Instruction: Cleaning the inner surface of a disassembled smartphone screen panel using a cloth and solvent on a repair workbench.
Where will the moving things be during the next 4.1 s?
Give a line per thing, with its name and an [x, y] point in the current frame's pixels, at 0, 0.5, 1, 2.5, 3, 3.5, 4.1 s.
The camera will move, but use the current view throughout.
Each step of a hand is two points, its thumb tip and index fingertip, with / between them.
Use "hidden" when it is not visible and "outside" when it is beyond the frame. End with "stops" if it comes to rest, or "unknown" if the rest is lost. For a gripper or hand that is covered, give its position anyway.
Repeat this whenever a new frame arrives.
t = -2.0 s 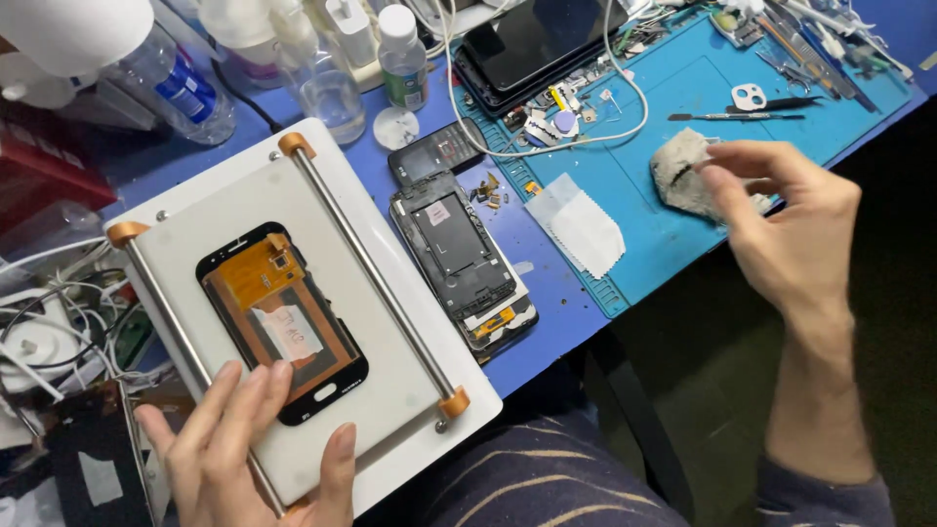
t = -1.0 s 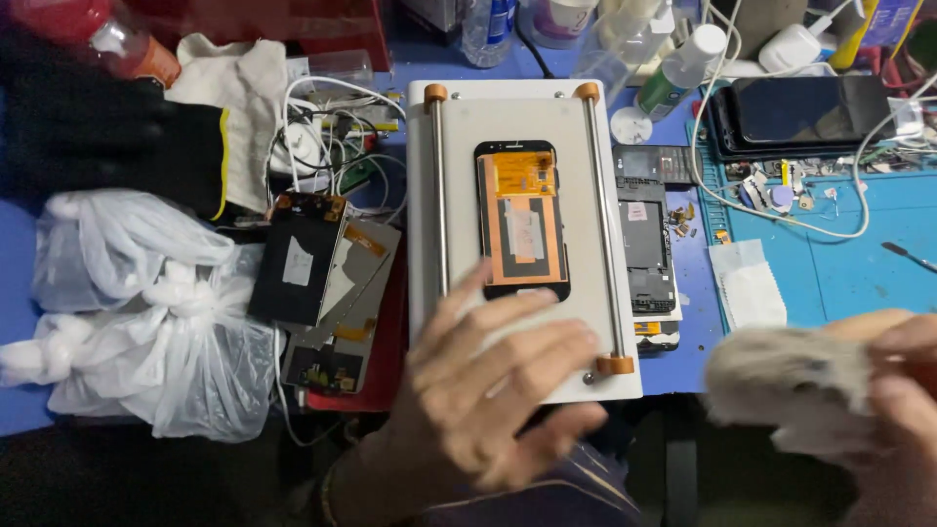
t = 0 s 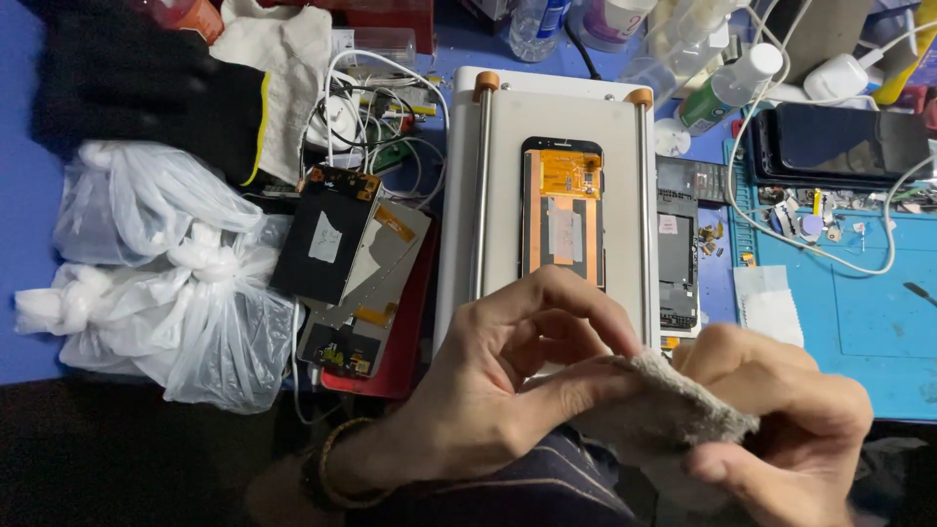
dirty gray cleaning cloth: [671, 417] [731, 330] [652, 161] [610, 112] [538, 140] [526, 129] [520, 145]
left hand: [631, 403]/[621, 348] [666, 426]/[678, 390] [595, 362]/[589, 298] [597, 348]/[571, 285] [578, 349]/[557, 280] stops
right hand: [704, 464]/[701, 433] [815, 363]/[747, 339] [670, 237]/[634, 188] [605, 210]/[571, 171] [610, 211]/[556, 186] [593, 203]/[547, 178] [590, 220]/[550, 189]

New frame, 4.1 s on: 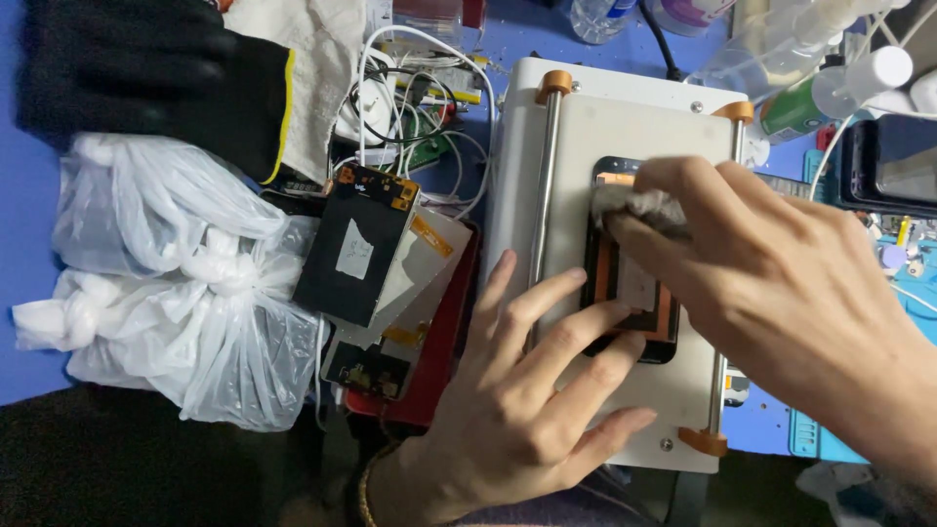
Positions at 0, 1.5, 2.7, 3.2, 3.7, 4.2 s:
dirty gray cleaning cloth: [638, 209] [843, 117] [793, 124] [661, 223] [651, 227] [735, 256]
left hand: [646, 422]/[632, 341] [642, 424]/[629, 350] [641, 414]/[633, 353] [639, 409]/[629, 351] [636, 408]/[633, 350] [618, 403]/[630, 350]
right hand: [673, 263]/[626, 218] [825, 163]/[778, 145] [822, 166]/[745, 137] [705, 272]/[652, 235] [688, 279]/[648, 238] [740, 300]/[700, 254]

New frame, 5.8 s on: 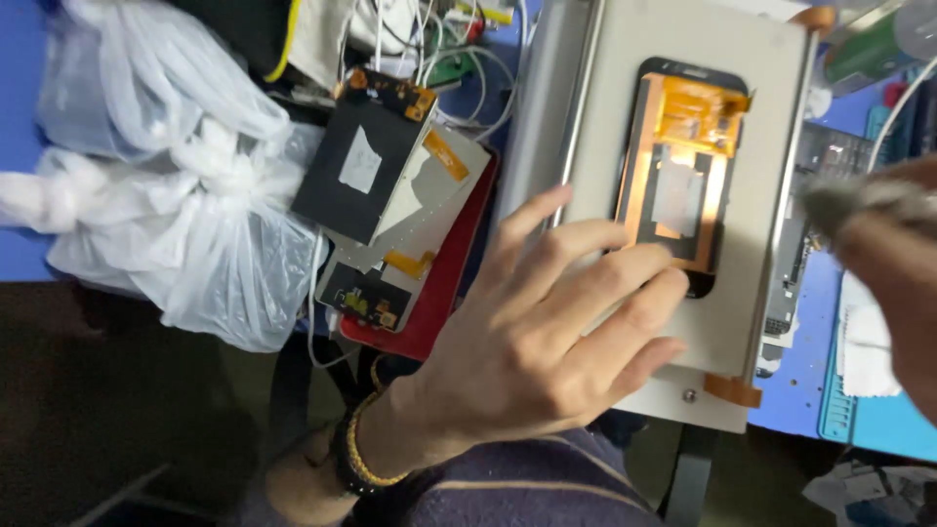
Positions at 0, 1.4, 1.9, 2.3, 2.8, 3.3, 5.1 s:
dirty gray cleaning cloth: hidden [791, 348] [769, 301] [758, 197] [773, 166] [783, 171] hidden
left hand: [680, 355]/[668, 292] [669, 312]/[680, 259] [664, 310]/[677, 259] [661, 301]/[672, 254] [661, 310]/[674, 261] [667, 306]/[673, 261] [728, 344]/[702, 269]

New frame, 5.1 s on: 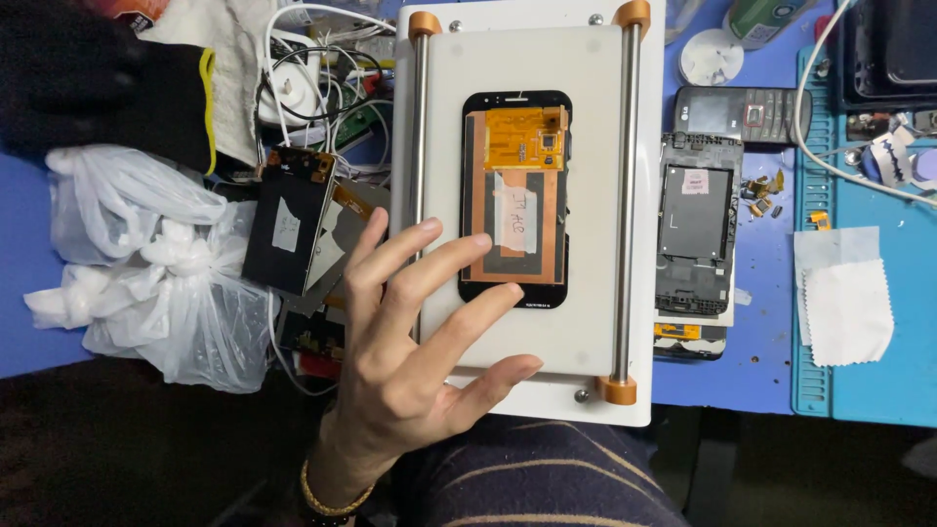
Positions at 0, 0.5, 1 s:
dirty gray cleaning cloth: hidden [591, 181] [590, 347]
left hand: [541, 364]/[508, 295] [520, 355]/[491, 293] [440, 313]/[392, 272]

